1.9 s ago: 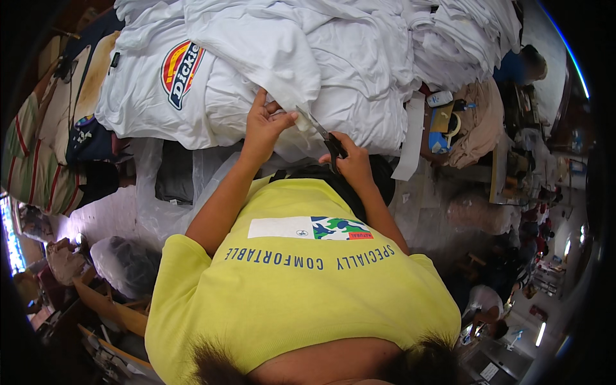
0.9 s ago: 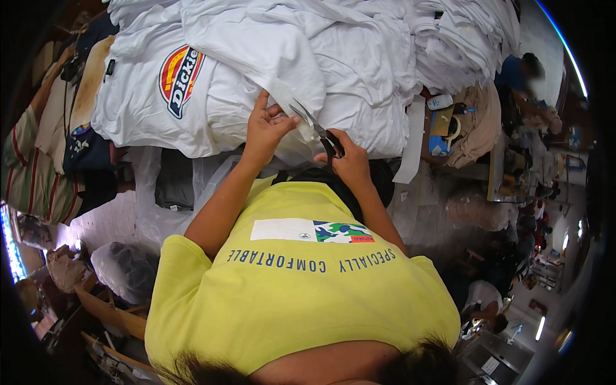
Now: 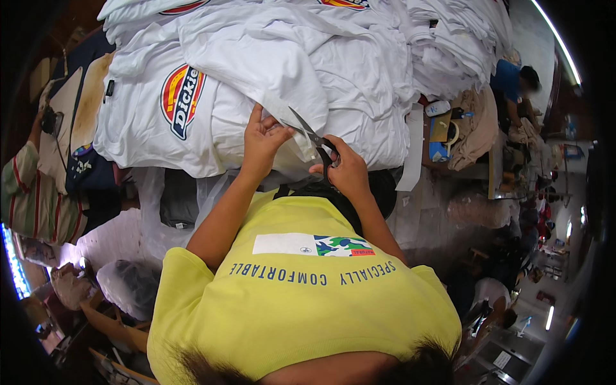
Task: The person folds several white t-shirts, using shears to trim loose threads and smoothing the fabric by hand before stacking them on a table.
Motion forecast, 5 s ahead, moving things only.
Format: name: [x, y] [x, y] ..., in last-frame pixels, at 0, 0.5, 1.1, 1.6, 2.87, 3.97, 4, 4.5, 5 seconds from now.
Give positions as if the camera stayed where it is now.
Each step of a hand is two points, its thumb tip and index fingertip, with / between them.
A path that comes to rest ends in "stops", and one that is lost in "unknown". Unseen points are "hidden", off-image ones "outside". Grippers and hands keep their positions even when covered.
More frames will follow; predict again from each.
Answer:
black and red scissors: [317, 140] [314, 138] [405, 148] [415, 146] stops
white Dickies sleeveless shirt: [262, 62] [261, 61] [280, 80] [279, 87] [302, 115] [370, 130] [371, 131] [353, 130] [340, 160]
left hand: [293, 129]/[268, 98] [292, 130]/[270, 97] [269, 116]/[258, 98] [325, 148]/[319, 134] [248, 125]/[243, 105] [321, 149]/[327, 140] [322, 149]/[327, 139] [330, 154]/[334, 142] [343, 182]/[347, 165]
right hand: [312, 169]/[329, 137] [310, 167]/[326, 138] [397, 155]/[411, 138] [416, 149]/[419, 146] [378, 187]/[380, 183] [446, 199]/[455, 192] [445, 200]/[454, 192] [430, 189]/[436, 179] [353, 130]/[364, 110]

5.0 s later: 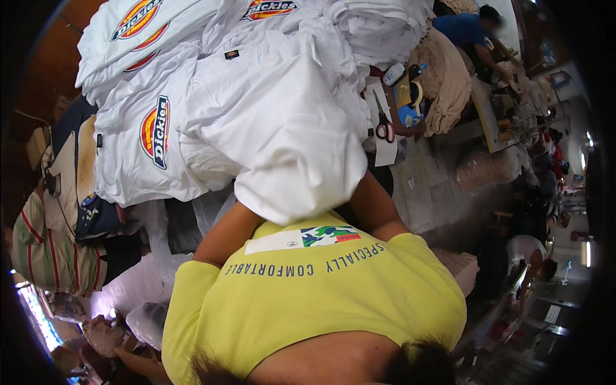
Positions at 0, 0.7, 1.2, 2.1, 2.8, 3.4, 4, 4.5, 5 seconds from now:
white Dickies sleeveless shirt: [294, 149] [249, 146] [281, 177] [362, 191] [292, 187] [264, 125] [227, 169] [264, 124] [264, 121]
left hand: [299, 167]/[296, 150] [219, 133]/[215, 125] [256, 172]/[256, 170] [318, 165]/[326, 153] [175, 197]/[187, 186] [195, 74]/[204, 74] [109, 228]/[125, 217] [181, 92]/[189, 93] [197, 183]/[192, 175]
right hand: [302, 120]/[305, 98] [318, 138]/[323, 121] [323, 163]/[330, 149] [426, 247]/[430, 230] [452, 198]/[427, 183] [321, 46]/[309, 56] [488, 156]/[463, 134] [318, 44]/[311, 50] [357, 128]/[355, 124]

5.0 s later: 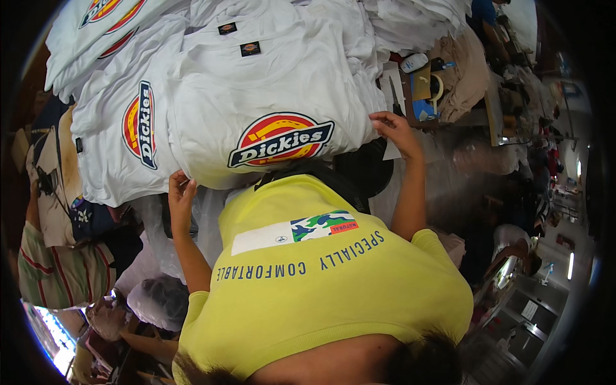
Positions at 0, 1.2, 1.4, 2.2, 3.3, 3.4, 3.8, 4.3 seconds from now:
white Dickies sleeveless shirt: [269, 111] [263, 116] [264, 114] [267, 123] [304, 107] [306, 106] [310, 102] [310, 100]
left hand: [193, 180]/[187, 171] [191, 179]/[185, 171] [191, 181]/[188, 174] [160, 185]/[153, 179] [302, 13]/[316, 25] [310, 9]/[327, 25] outside/[313, 18] [299, 4]/[321, 22]
right hand: [374, 125]/[371, 118] [360, 154]/[361, 143] [362, 160]/[360, 149] [377, 155]/[379, 148] [373, 140]/[372, 144] [373, 140]/[372, 144] [377, 148]/[375, 152] [374, 142]/[374, 148]

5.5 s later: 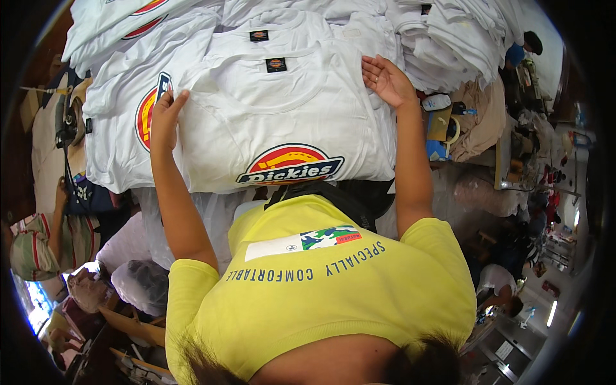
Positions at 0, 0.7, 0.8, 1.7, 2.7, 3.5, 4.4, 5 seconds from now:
white Dickies sleeveless shirt: [284, 130] [284, 130] [284, 130] [285, 182] [290, 133] [289, 128] stops
left hand: [185, 90]/[188, 93] [178, 49]/[207, 54] [180, 48]/[209, 54] [102, 164]/[118, 152] [231, 50]/[218, 51] [176, 57]/[181, 61] [193, 73]/[205, 76] [181, 50]/[211, 56]
right hand: [379, 57]/[364, 60] [386, 30]/[358, 33] [386, 30]/[357, 34] [470, 145]/[454, 125] [343, 54]/[357, 50] [382, 60]/[389, 56] [391, 67]/[369, 72] [400, 48]/[365, 54]

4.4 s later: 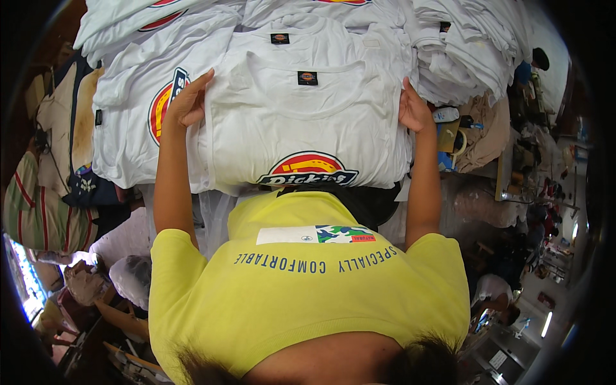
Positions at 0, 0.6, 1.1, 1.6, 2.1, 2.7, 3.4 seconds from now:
white Dickies sleeveless shirt: [305, 130] [305, 131] [305, 136] [303, 146] [308, 151] [304, 122] [315, 127]
left hand: [211, 72]/[223, 76] [199, 47]/[230, 56] [332, 194]/[334, 138] [339, 206]/[338, 147] [117, 73]/[161, 57] [207, 168]/[203, 165] [275, 208]/[279, 196]
right hand: [406, 79]/[385, 83] [415, 60]/[381, 64] [341, 188]/[308, 134] [337, 201]/[302, 151] [511, 125]/[482, 94] [358, 26]/[358, 25] [387, 40]/[361, 29]

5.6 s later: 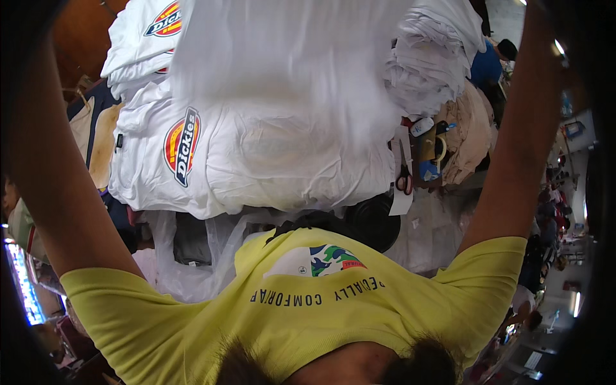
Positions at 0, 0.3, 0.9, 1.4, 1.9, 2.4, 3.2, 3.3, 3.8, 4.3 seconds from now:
white Dickies sleeveless shirt: [284, 48] [145, 48] [304, 135] [294, 138] [285, 144] [285, 145] [287, 137] [282, 136] [288, 129] [282, 134]
left hand: [103, 29]/[101, 14] [109, 86]/[103, 64] [220, 165]/[203, 154] [194, 181]/[193, 181] [206, 195]/[205, 195] [190, 207]/[189, 206] [197, 126]/[194, 124] [219, 94]/[211, 92] [197, 86]/[203, 86] [181, 83]/[202, 80]

